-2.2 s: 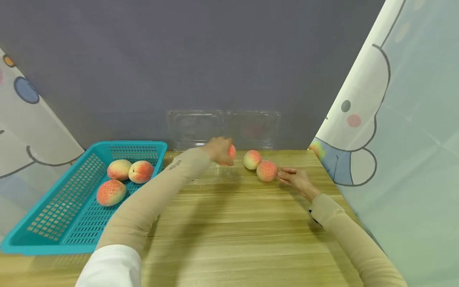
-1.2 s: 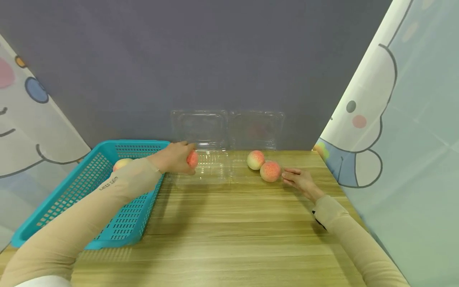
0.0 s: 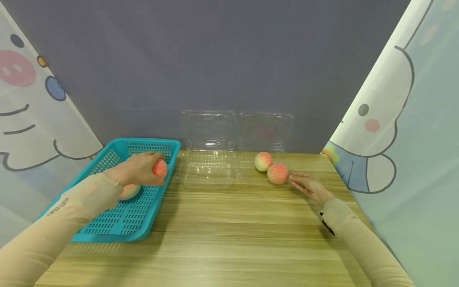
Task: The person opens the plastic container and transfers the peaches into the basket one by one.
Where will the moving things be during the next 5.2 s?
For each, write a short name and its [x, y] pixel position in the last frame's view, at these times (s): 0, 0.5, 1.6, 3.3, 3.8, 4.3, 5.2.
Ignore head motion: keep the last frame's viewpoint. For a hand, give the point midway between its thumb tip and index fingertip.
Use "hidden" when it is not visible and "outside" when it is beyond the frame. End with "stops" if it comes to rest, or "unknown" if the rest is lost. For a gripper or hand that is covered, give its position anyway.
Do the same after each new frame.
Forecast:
pink and yellow peach: [158, 169] [148, 175] [149, 191] stops
left hand: [159, 172] [149, 181] [150, 198] [147, 189] [155, 163] [183, 161] [246, 165]

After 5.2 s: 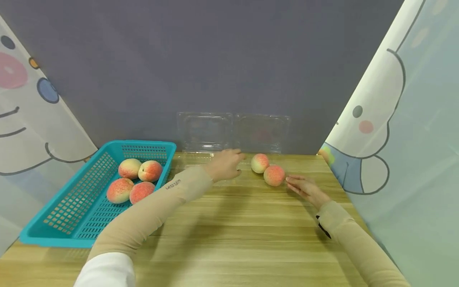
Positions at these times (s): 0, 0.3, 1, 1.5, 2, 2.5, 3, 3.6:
left hand: [243, 167] [248, 164] [261, 162] [270, 163] [267, 165] [265, 165] [262, 162] unknown

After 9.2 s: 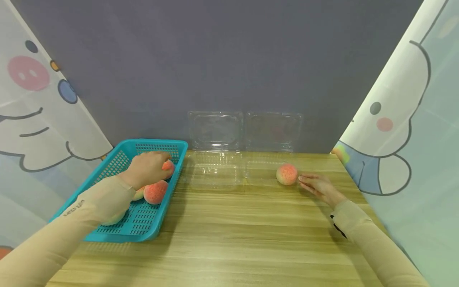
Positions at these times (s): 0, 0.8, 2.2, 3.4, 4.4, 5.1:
pink and yellow peach: [287, 175] [287, 175] [287, 172] [282, 168] [272, 162] [237, 161]
left hand: [166, 167] [251, 166] [291, 169] [289, 169] [280, 165] [242, 163]

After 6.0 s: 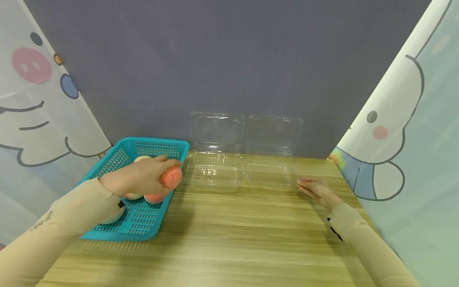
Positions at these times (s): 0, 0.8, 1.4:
pink and yellow peach: [170, 177] [135, 209] [141, 218]
left hand: [171, 180] [133, 213] [139, 221]

